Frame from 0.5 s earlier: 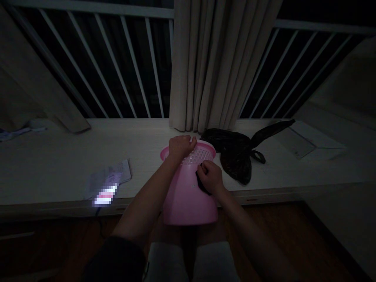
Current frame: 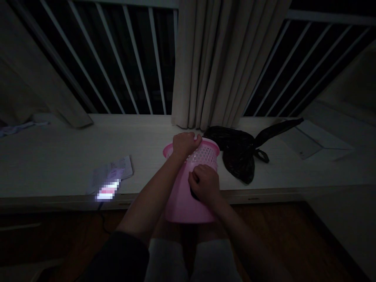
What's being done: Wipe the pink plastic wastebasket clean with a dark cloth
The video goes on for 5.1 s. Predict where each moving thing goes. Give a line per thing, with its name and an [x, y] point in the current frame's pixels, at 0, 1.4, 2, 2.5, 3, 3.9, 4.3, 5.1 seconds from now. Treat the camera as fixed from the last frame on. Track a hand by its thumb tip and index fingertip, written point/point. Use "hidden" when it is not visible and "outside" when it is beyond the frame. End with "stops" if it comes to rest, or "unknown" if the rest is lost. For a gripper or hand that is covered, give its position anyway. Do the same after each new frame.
dark cloth: [194, 189] [207, 202] [202, 200] [201, 201] [206, 203] [189, 201] [193, 180] [193, 202]
right hand: [192, 173]/[196, 182] [206, 182]/[212, 192] [199, 184]/[203, 195] [198, 184]/[203, 194] [203, 183]/[210, 194] [184, 186]/[187, 191] [189, 164]/[191, 170] [188, 201]/[191, 209]

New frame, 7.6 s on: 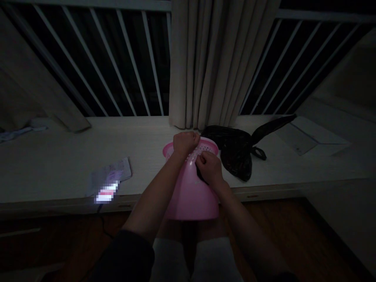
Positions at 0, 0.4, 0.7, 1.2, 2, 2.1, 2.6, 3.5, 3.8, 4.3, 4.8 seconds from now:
dark cloth: [200, 172] [195, 171] [193, 171] [181, 190] [201, 194] [204, 193] [208, 177] [188, 173] [180, 190] [184, 199] [210, 184]
right hand: [199, 157]/[203, 163] [191, 157]/[193, 163] [187, 162]/[189, 167] [174, 191]/[178, 189] [196, 197]/[198, 199] [199, 195]/[201, 197] [204, 176]/[206, 178] [183, 173]/[184, 174] [174, 192]/[176, 192] [178, 211]/[181, 212] [209, 177]/[212, 184]

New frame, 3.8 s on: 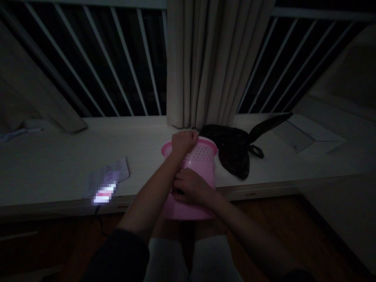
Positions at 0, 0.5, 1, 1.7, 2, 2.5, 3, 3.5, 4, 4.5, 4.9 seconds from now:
dark cloth: [177, 190] [182, 199] [208, 183] [198, 165] [194, 164] [189, 168] [184, 177] [181, 194] [186, 200] [188, 197] [193, 197]
left hand: [194, 132]/[191, 137] [194, 132]/[191, 137] [191, 132]/[189, 137] [195, 132]/[192, 137] [195, 132]/[192, 137] [195, 132]/[192, 137] [196, 132]/[192, 137] [196, 133]/[193, 137] [194, 133]/[192, 137] [187, 134]/[181, 140] [187, 133]/[178, 140]
right hand: [172, 192]/[174, 192] [176, 211]/[179, 212] [206, 176]/[210, 184] [199, 152]/[200, 158] [193, 152]/[195, 158] [184, 160]/[189, 165] [178, 169]/[183, 173] [175, 184]/[179, 187] [181, 187]/[185, 194] [184, 183]/[188, 190] [189, 183]/[192, 191]

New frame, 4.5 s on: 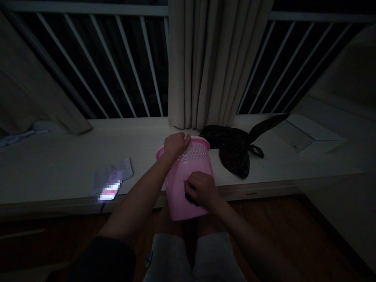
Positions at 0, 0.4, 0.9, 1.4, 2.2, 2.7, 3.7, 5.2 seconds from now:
pink plastic wastebasket: [187, 178] [189, 178] [189, 177] [190, 178] [191, 176] [190, 177] [192, 176] [194, 185]
dark cloth: [189, 194] [194, 194] [195, 194] [198, 185] [210, 173] [210, 182] [198, 163] [199, 167]
right hand: [186, 181]/[190, 188] [190, 181]/[194, 188] [192, 179]/[195, 188] [196, 171]/[200, 181] [211, 160]/[214, 169] [212, 169]/[214, 179] [198, 149]/[200, 157] [200, 154]/[196, 155]

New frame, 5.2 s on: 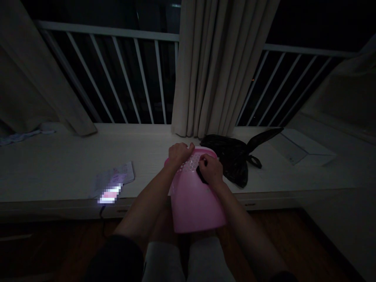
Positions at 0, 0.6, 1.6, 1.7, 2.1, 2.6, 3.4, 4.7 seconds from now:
dark cloth: [201, 173] [204, 172] [203, 174] [203, 174] [203, 172] [204, 172] [201, 176] [213, 187]
right hand: [202, 160]/[198, 161] [205, 159]/[199, 160] [204, 164]/[199, 166] [204, 164]/[199, 166] [206, 162]/[201, 161] [206, 162]/[200, 160] [201, 164]/[202, 165] [213, 174]/[215, 177]

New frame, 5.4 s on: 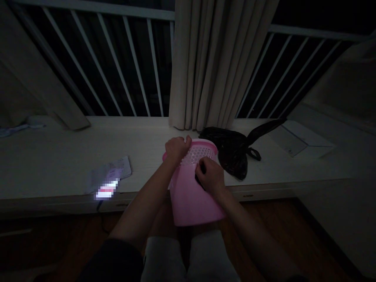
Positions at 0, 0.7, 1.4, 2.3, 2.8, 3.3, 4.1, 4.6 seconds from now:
dark cloth: [200, 173] [185, 183] [195, 186] [214, 179] [215, 178] [215, 176] [213, 171] [197, 182]
right hand: [198, 165]/[197, 168] [176, 188]/[179, 187] [192, 172]/[193, 176] [213, 166]/[215, 171] [214, 167]/[214, 167] [214, 169]/[213, 169] [209, 169]/[208, 167] [194, 180]/[193, 179]

